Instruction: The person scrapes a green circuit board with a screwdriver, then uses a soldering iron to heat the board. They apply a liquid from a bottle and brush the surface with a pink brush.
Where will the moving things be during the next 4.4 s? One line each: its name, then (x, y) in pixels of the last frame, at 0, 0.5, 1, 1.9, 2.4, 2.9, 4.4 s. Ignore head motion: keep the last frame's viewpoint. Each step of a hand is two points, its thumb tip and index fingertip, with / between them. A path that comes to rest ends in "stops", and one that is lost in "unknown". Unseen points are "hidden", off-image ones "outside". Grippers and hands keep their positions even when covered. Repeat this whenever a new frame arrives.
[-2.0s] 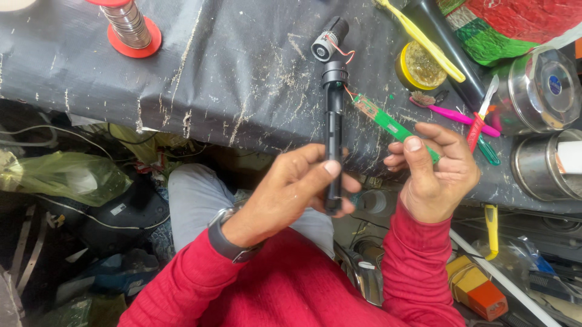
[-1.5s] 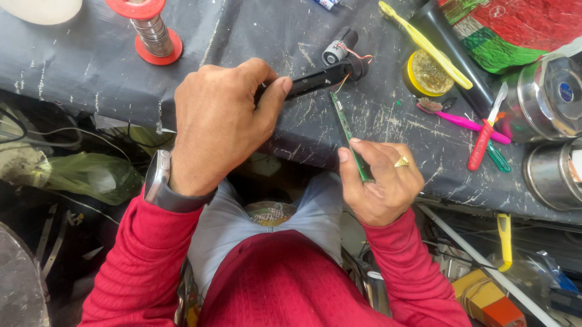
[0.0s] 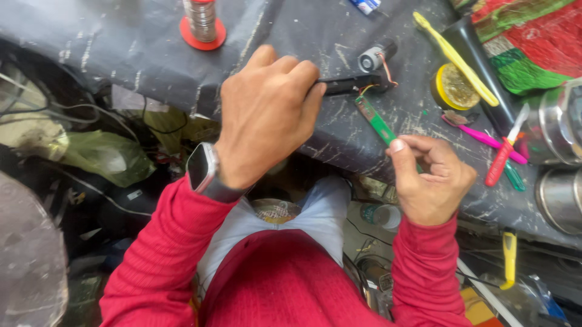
black tubular plastic housing: (329, 87) (325, 72) stops
green circuit board strip: (384, 130) (390, 122) (390, 122) (390, 122) (390, 122) (390, 122) (363, 128)
white plastic bottle with yellow label: hidden hidden hidden (386, 188) (407, 185) (495, 193) (445, 108)
white bottle cap: hidden hidden hidden (429, 147) (479, 72) hidden hidden
left hand: (321, 87)/(308, 85) outside unknown
right hand: (400, 142)/(405, 139) (408, 121)/(423, 114) (352, 170)/(379, 156) (343, 194)/(423, 156) (362, 201)/(442, 157) (449, 209)/(527, 177) (458, 132)/(450, 93)

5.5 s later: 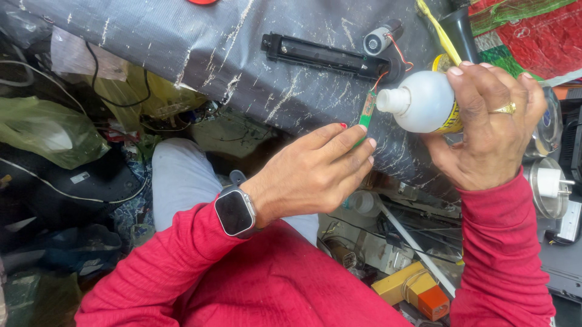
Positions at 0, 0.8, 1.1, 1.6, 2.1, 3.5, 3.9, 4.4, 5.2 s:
green circuit board strip: (365, 121) (395, 111) (405, 104) (417, 103) (390, 105) (383, 90) (378, 102) stops
pink toothbrush: hidden hidden hidden (469, 119) (511, 89) (365, 112) (382, 93) (373, 110) (379, 105)
left hand: (349, 176)/(367, 154) (350, 167)/(370, 147) (347, 159)/(370, 142) (360, 159)/(378, 146) (344, 170)/(364, 150) (334, 156)/(359, 141) (342, 135)/(355, 127) (339, 134)/(353, 127) (340, 130)/(354, 126)

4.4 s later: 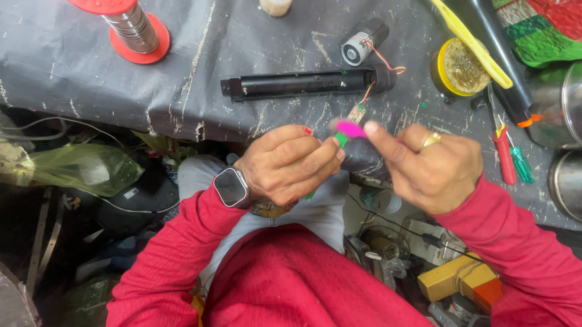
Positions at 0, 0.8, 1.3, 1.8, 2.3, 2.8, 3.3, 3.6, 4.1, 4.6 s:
green circuit board strip: (340, 139) (340, 137) (340, 136) (343, 134) (344, 134) (345, 132) (343, 132) (345, 133) (344, 131) (349, 119)
pink toothbrush: (357, 132) (366, 124) (390, 130) (376, 138) (362, 122) (373, 122) (373, 133) (376, 138) (358, 124) (357, 131)
right hand: (391, 140)/(371, 113) (399, 148)/(375, 120) (411, 151)/(401, 128) (400, 161)/(375, 130) (399, 153)/(373, 123) (404, 150)/(379, 122) (402, 155)/(378, 126) (406, 160)/(381, 130) (399, 151)/(370, 119) (395, 158)/(367, 130)

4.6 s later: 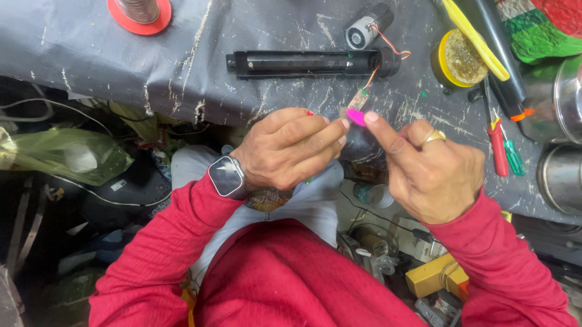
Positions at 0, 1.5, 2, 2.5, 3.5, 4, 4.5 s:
green circuit board strip: (355, 104) (343, 121) (343, 122) (355, 109) (346, 125) stops
pink toothbrush: (360, 119) (368, 102) (361, 108) (356, 124) (359, 119) (367, 116) (375, 123)
left hand: (329, 139)/(339, 135) (329, 146)/(337, 137) (330, 144)/(338, 138) (331, 145)/(338, 142) (321, 152)/(338, 144) (327, 146)/(331, 141) (320, 150)/(338, 141)
right hand: (396, 147)/(371, 117) (395, 137)/(370, 109) (397, 134)/(371, 101) (394, 145)/(366, 117) (385, 147)/(363, 117) (390, 141)/(365, 109) (386, 143)/(364, 112)

